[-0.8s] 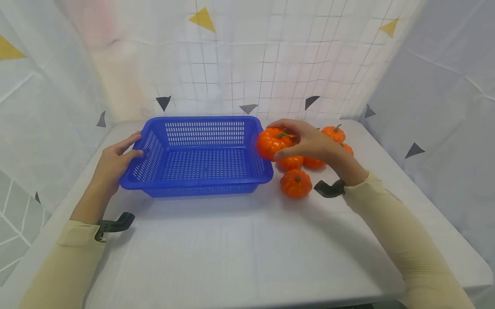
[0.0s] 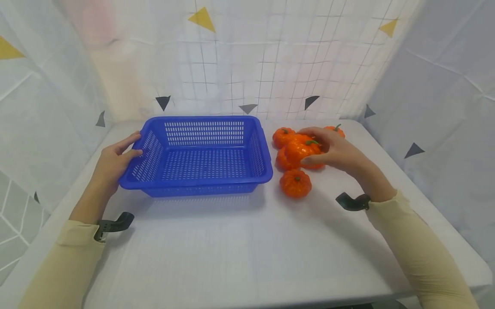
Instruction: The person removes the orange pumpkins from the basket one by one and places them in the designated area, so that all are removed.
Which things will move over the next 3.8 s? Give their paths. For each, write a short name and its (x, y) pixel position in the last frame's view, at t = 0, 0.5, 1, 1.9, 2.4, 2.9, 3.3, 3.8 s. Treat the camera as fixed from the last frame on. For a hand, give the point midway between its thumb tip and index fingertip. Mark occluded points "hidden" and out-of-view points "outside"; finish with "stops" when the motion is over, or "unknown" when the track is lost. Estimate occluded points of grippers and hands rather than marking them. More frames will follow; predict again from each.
small orange pumpkin: (302, 152) (311, 156) (319, 160) (327, 171) (328, 177) (326, 181) stops
right hand: (303, 148) (312, 152) (322, 157) (330, 166) (331, 173) (327, 178) (326, 178) unknown

